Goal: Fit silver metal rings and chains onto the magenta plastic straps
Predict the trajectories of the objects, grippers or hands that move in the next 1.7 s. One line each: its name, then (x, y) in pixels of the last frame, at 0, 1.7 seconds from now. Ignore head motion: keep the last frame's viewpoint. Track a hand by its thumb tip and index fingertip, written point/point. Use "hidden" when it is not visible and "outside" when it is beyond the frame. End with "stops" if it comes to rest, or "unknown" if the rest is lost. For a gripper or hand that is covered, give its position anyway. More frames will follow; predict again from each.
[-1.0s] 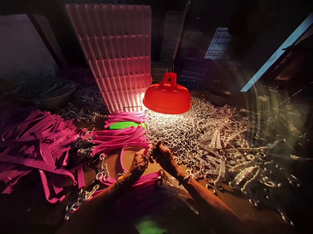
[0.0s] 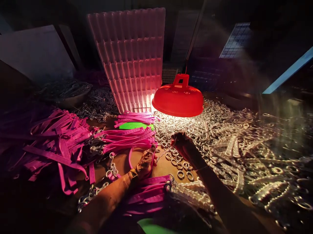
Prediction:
magenta strap with clasps: (147, 168) (144, 190)
left hand: (156, 146)/(156, 152) (167, 199)/(159, 214)
right hand: (176, 134)/(176, 136) (169, 216)/(166, 209)

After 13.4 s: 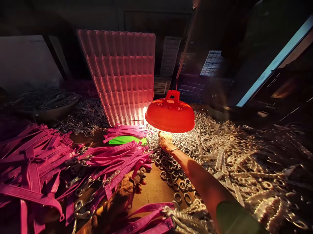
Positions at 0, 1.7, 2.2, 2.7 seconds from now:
silver metal ring: (160, 135) (148, 181) hidden hidden
silver metal ring: hidden hidden (160, 164) (153, 171)
left hand: (146, 171)/(147, 168) (147, 183)/(146, 189) unknown
right hand: (159, 140)/(157, 138) (152, 185)/(148, 185) (161, 159)/(163, 160) (154, 172)/(154, 173)

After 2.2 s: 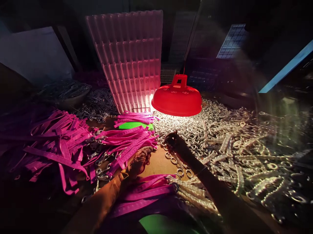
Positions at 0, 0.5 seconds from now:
silver metal ring: (165, 142) (158, 149)
right hand: (166, 138)/(167, 140) (159, 150)/(159, 151)

